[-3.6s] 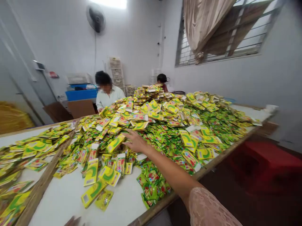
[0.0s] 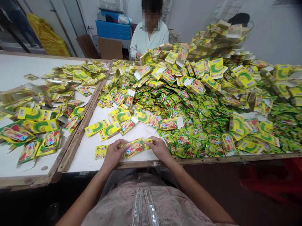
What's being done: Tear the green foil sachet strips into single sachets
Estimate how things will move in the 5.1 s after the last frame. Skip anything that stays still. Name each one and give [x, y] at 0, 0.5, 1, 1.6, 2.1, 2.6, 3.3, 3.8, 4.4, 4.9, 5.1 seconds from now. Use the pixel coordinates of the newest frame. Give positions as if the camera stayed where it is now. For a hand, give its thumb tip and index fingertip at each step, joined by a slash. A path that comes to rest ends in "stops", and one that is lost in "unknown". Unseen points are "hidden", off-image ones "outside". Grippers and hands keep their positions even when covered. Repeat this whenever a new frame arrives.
yellow-green watermelon carton: [133, 148] [139, 146] [137, 147] [133, 148] [131, 149] [127, 151] [128, 154] [128, 149] [128, 151] [128, 155] [127, 152]
green foil sachet: hidden hidden [161, 133] [144, 137] [138, 139] hidden hidden hidden hidden hidden hidden
left hand: [130, 146]/[127, 145] [140, 145]/[138, 140] [138, 146]/[136, 140] [134, 146]/[133, 140] [135, 145]/[134, 138] [130, 144]/[131, 141] [132, 146]/[133, 143] [130, 141]/[131, 138] [136, 150]/[134, 144] [135, 151]/[134, 146] [132, 145]/[133, 142]
right hand: [145, 143]/[146, 146] [176, 149]/[169, 139] [164, 136]/[166, 135] [148, 138]/[151, 137] [141, 140]/[141, 143] [135, 146]/[136, 143] [139, 144]/[143, 139] [135, 145]/[138, 136] [135, 142]/[137, 133] [135, 148]/[134, 137] [136, 147]/[138, 132]

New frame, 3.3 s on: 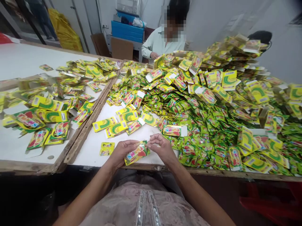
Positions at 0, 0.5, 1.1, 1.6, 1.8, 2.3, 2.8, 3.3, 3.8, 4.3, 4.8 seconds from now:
yellow-green watermelon carton: [135, 154] [136, 149] [136, 151] [136, 155] [135, 152] [131, 149] [39, 117] stops
yellow-green watermelon carton: [173, 131] [173, 131] [173, 131] [173, 131] [173, 131] [173, 131] [169, 131] [133, 146] [132, 146] hidden hidden
small yellow sachet: [107, 149] [107, 149] [107, 149] [107, 149] [107, 149] [107, 149] [107, 149] [107, 149] [107, 148] [133, 144] [138, 145]
green foil sachet: hidden hidden hidden hidden hidden hidden hidden [159, 138] [153, 142] [144, 144] [148, 143]
left hand: [139, 147]/[140, 144] [138, 141]/[138, 139] [143, 151]/[141, 145] [142, 152]/[140, 147] [140, 146]/[140, 143] [137, 145]/[136, 140] unknown
right hand: [147, 145]/[150, 141] [142, 146]/[146, 138] [142, 143]/[144, 134] [142, 149]/[141, 138] [143, 149]/[146, 134] [145, 144]/[144, 131] [171, 132]/[176, 126] [160, 144]/[155, 138] [155, 141]/[153, 139] [142, 143]/[142, 140] [144, 140]/[147, 138]

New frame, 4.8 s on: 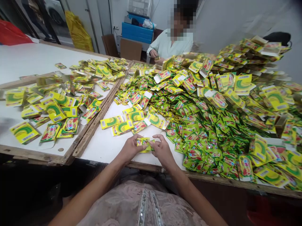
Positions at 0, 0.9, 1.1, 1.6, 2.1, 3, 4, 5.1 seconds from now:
yellow-green watermelon carton: hidden hidden [137, 145] [137, 146] [139, 144] [141, 145] [85, 110] [76, 109]
yellow-green watermelon carton: [140, 126] [140, 126] [140, 126] [140, 126] [140, 126] [140, 126] [140, 126] [136, 149]
yellow-green watermelon carton: [157, 121] [157, 121] [157, 121] [157, 121] [157, 121] [157, 121] [157, 120] [148, 133]
small yellow sachet: [144, 145] [147, 144] [158, 140] [155, 143] [154, 141] hidden hidden hidden
green foil sachet: [154, 144] [153, 142] [162, 138] [160, 143] [158, 136] hidden hidden hidden
left hand: [150, 147]/[145, 141] [150, 144]/[146, 142] [139, 142]/[132, 136] [139, 143]/[136, 143] [140, 142]/[138, 139] [141, 143]/[140, 139] [93, 110]/[80, 106] [132, 144]/[127, 144]
right hand: [150, 141]/[153, 139] [151, 144]/[155, 144] [158, 140]/[164, 140] [159, 144]/[164, 142] [157, 139]/[163, 138] [152, 145]/[157, 146] [159, 128]/[162, 122] [173, 125]/[169, 123]

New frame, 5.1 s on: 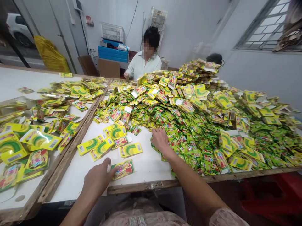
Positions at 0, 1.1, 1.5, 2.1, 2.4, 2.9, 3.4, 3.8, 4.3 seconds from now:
small yellow sachet: hidden [147, 150] [146, 153] [138, 157] [137, 161] hidden hidden hidden hidden
green foil sachet: hidden hidden hidden hidden hidden [152, 142] [137, 161] [136, 166] [134, 162]
right hand: [155, 135]/[152, 133] [146, 149]/[148, 150] [147, 155]/[148, 155] [139, 155]/[138, 156] [136, 163]/[136, 158] [154, 144]/[150, 144] [137, 153]/[135, 156] [135, 157]/[133, 161] [134, 160]/[135, 153]

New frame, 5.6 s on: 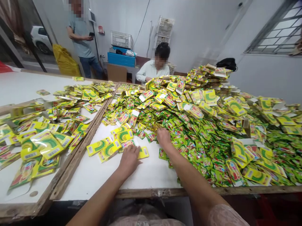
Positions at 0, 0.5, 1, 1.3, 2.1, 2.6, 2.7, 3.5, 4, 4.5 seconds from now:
yellow-green watermelon carton: [139, 153] [132, 155] [126, 157] [121, 157] [118, 170] [122, 169] [122, 168] [128, 178] [123, 175] [121, 174]
small yellow sachet: hidden [151, 158] [149, 158] [148, 162] [137, 159] [141, 162] [142, 161] [140, 165] [134, 162] [132, 160]
left hand: [141, 159]/[142, 149] [130, 157]/[130, 149] [130, 159]/[121, 146] [125, 160]/[119, 142] [116, 167]/[113, 160] [119, 165]/[118, 160] [119, 164]/[118, 159] [131, 172]/[130, 165] [125, 167]/[124, 164] [124, 166]/[123, 164]
right hand: [160, 133]/[157, 133] [156, 149]/[157, 153] [149, 154]/[150, 155] [147, 162]/[145, 155] [139, 156]/[142, 155] [142, 161]/[145, 160] [143, 160]/[147, 160] [145, 159]/[144, 156] [145, 149]/[138, 144] unknown

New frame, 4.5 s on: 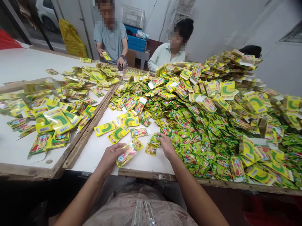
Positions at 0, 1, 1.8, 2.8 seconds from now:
yellow-green watermelon carton: [126, 156] [127, 155] [128, 155] [113, 146]
green foil sachet: hidden [154, 139] [140, 146] [118, 133]
left hand: [129, 149]/[128, 147] [129, 149]/[127, 146] [130, 150]/[130, 146] [114, 140]/[112, 136]

